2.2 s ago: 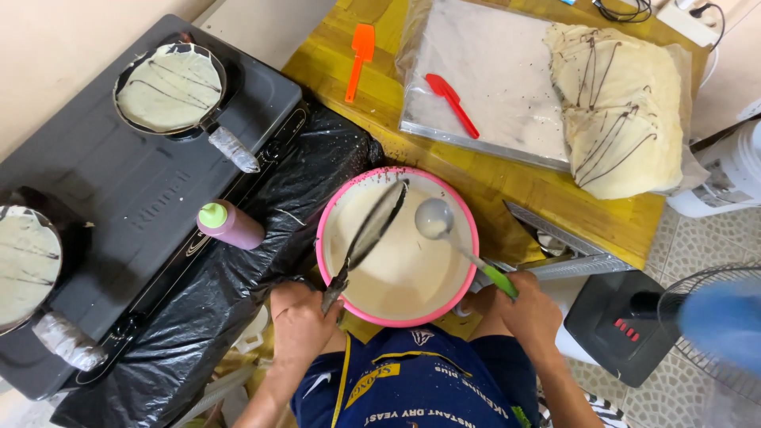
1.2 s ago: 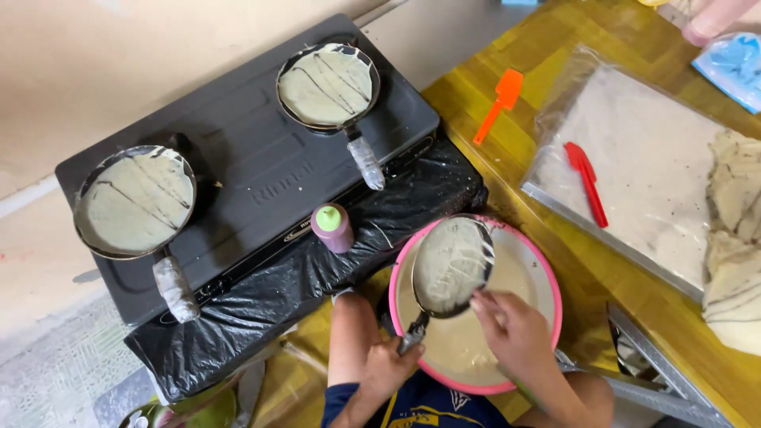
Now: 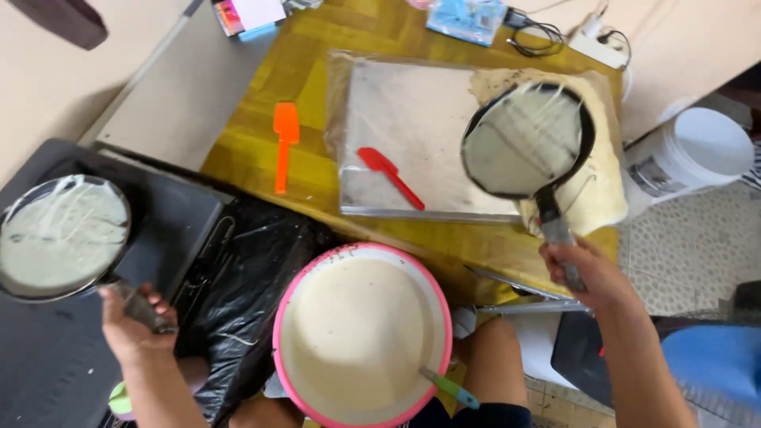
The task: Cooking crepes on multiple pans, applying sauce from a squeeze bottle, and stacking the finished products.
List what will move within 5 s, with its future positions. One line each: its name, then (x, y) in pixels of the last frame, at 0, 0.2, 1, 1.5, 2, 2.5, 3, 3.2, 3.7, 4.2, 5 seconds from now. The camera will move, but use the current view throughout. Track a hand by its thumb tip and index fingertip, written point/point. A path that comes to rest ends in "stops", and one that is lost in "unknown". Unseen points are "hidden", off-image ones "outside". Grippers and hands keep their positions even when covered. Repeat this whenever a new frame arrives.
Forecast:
black crepe pan with wrapped handle: (528, 140) (562, 102) (246, 244) outside (329, 388) (392, 374) outside outside (312, 376) (336, 337) (305, 328)
ladle with green handle: (442, 383) (442, 383) (442, 383) (442, 383) (442, 383) (442, 383) (442, 383) (442, 383) (431, 362) (447, 349) (350, 356)
sauce squeeze bottle with green cap: (128, 397) (128, 397) (128, 397) (164, 374) (403, 425) outside (215, 360) (171, 375) stops
left hand: (103, 288)/(145, 288) (74, 343)/(145, 300) (380, 374)/(356, 338) outside outside outside outside outside outside (309, 421)/outside (300, 417)/outside
right hand: (553, 249)/(542, 233) (579, 206)/(599, 170) (376, 320)/(348, 365) (165, 396)/(179, 333) (400, 426)/(389, 370) outside/(477, 377) (216, 378)/(233, 310) (176, 387)/(184, 330) (459, 349)/(461, 357) (519, 348)/(508, 329) (446, 349)/(430, 334)

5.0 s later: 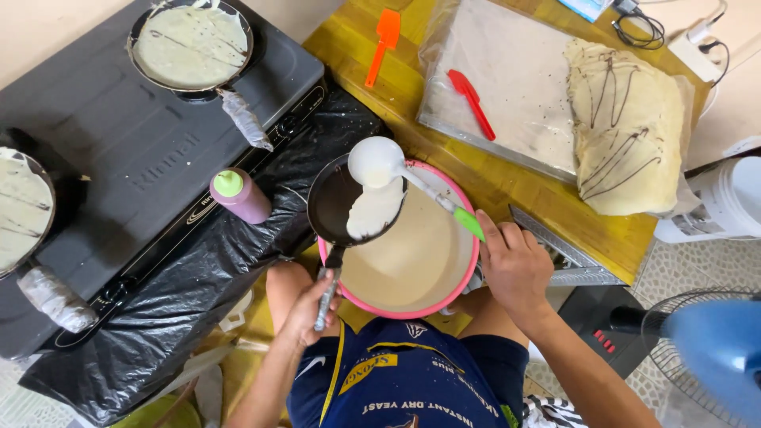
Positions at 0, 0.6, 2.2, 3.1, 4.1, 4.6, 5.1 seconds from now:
black crepe pan with wrapped handle: (356, 200) (412, 207) (408, 220) (371, 222) outside hidden hidden
black crepe pan with wrapped handle: (17, 212) (17, 212) (17, 212) (17, 212) (383, 138) (655, 91) (643, 69)
ladle with green handle: (422, 190) (442, 216) (463, 276) hidden (460, 307) stops
crepe with chocolate stripes: (17, 212) (17, 212) (17, 212) (17, 212) (383, 141) hidden hidden
left hand: (330, 269)/(339, 292) (381, 249)/(377, 274) (343, 285)/(329, 293) (288, 314)/(275, 296) (47, 281)/(73, 288) unknown
right hand: (487, 233)/(480, 214) (497, 265)/(493, 238) (494, 302)/(488, 288) (243, 303)/(252, 289) (456, 241)/(428, 237) (621, 198)/(644, 178) (647, 163)/(670, 135)

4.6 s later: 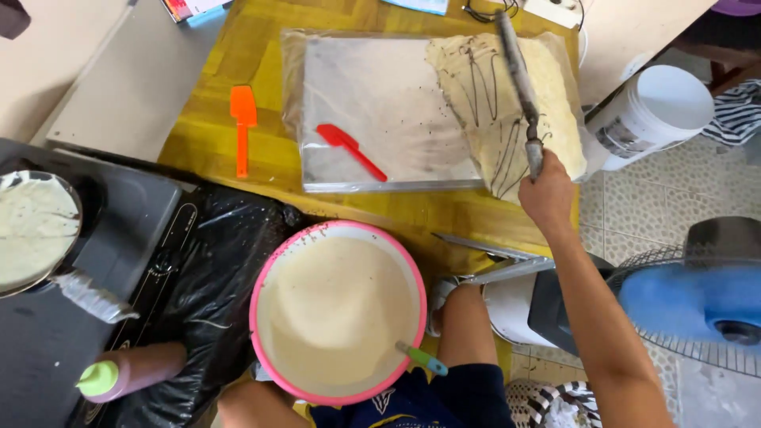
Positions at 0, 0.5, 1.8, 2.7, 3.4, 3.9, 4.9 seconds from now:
black crepe pan with wrapped handle: (516, 65) (493, 51) (301, 343) (207, 333) (203, 336) (317, 293) (278, 295)
ladle with green handle: (419, 355) (419, 355) (419, 355) (419, 355) (398, 359) (413, 307) (335, 312)
sauce squeeze bottle with green cap: (136, 370) (136, 370) (367, 380) (315, 294) (146, 355) stops
right hand: (527, 182)/(540, 155) (535, 142)/(541, 111) (340, 403)/(348, 350) (299, 312)/(314, 257) (405, 348)/(410, 324) (467, 299)/(464, 300) (418, 318)/(401, 299)

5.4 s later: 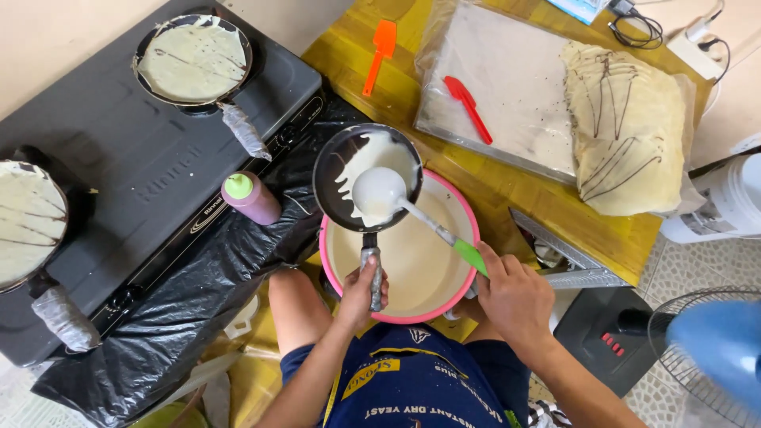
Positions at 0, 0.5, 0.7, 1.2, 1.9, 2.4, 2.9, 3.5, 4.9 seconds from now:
black crepe pan with wrapped handle: (194, 62) (194, 62) (194, 62) (194, 62) (194, 62) (194, 62) (189, 56) (472, 70) (239, 161)
black crepe pan with wrapped handle: (367, 177) (428, 232) (434, 222) (428, 220) (398, 229) (390, 215) (373, 225) (194, 58) (188, 64)
ladle with green handle: (428, 221) (459, 222) (482, 218) (483, 214) (447, 288) (439, 294) (448, 297) (459, 301) (459, 301)
crepe with chocolate stripes: (194, 62) (194, 62) (194, 62) (194, 62) (194, 62) (194, 62) (189, 56) (468, 71) hidden
left hand: (373, 256)/(384, 276) (399, 278)/(384, 298) (392, 291)/(383, 305) (385, 295)/(379, 310) (342, 288)/(324, 290) (344, 279)/(333, 289) (368, 291)/(354, 311) (231, 115)/(247, 128) (347, 279)/(337, 262)
right hand: (485, 268)/(478, 245) (494, 273)/(496, 252) (508, 274)/(515, 252) (510, 262)/(518, 247) (473, 307)/(474, 312) (435, 308)/(455, 301) (226, 110)/(228, 129) (524, 165)/(496, 157) (351, 241)/(323, 266)

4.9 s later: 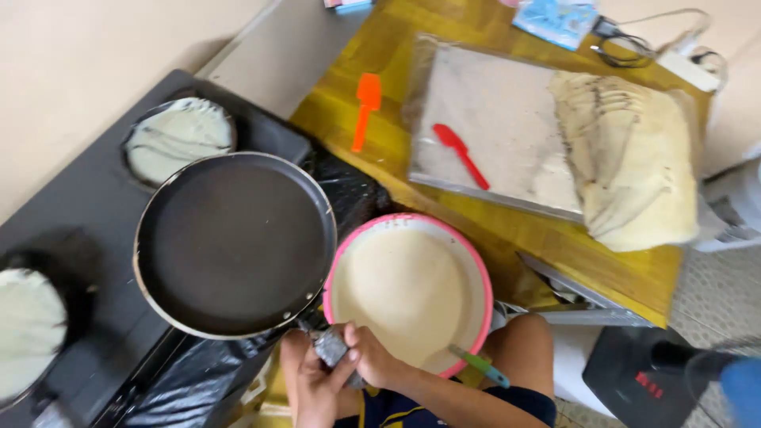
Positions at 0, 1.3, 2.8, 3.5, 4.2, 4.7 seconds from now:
black crepe pan with wrapped handle: (234, 245) (444, 327) (382, 299) (387, 286) (360, 247) (428, 300)
ladle with green handle: (477, 364) (477, 364) (478, 309) (445, 299) (434, 288) (472, 293)
sauce squeeze bottle with green cap: hidden (530, 353) (242, 285) stops
left hand: (354, 353)/(343, 334) (421, 405)/(410, 413) (350, 376)/(327, 385) (361, 342)/(358, 366) (380, 335)/(387, 350) (405, 346)/(398, 366)
right hand: (353, 318)/(327, 343) (513, 367)/(521, 337) (515, 328)/(512, 326) (518, 340)/(507, 315) (509, 329)/(493, 309) (518, 339)/(516, 310)

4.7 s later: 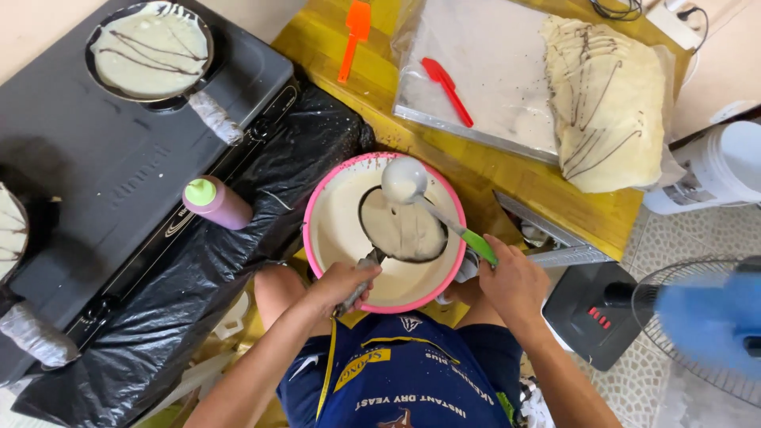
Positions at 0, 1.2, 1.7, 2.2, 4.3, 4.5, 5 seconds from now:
black crepe pan with wrapped handle: (403, 224) (393, 229) (369, 232) (344, 229) hidden hidden outside
black crepe pan with wrapped handle: (8, 233) (8, 233) (8, 233) (8, 233) (595, 66) (478, 56) (113, 284)
ladle with green handle: (445, 218) (449, 271) (439, 287) (452, 296) stops
left hand: (379, 269)/(371, 288) (299, 300)/(306, 294) (312, 294)/(318, 300) (287, 321)/(275, 312) (336, 276)/(328, 262) (388, 266)/(374, 238) (215, 377)/(209, 374)
right hand: (484, 261)/(485, 237) (473, 292)/(476, 285) (457, 302)/(452, 291) (252, 316)/(255, 305) (591, 173)/(623, 139) (491, 176)/(483, 181) (244, 252)/(268, 218)

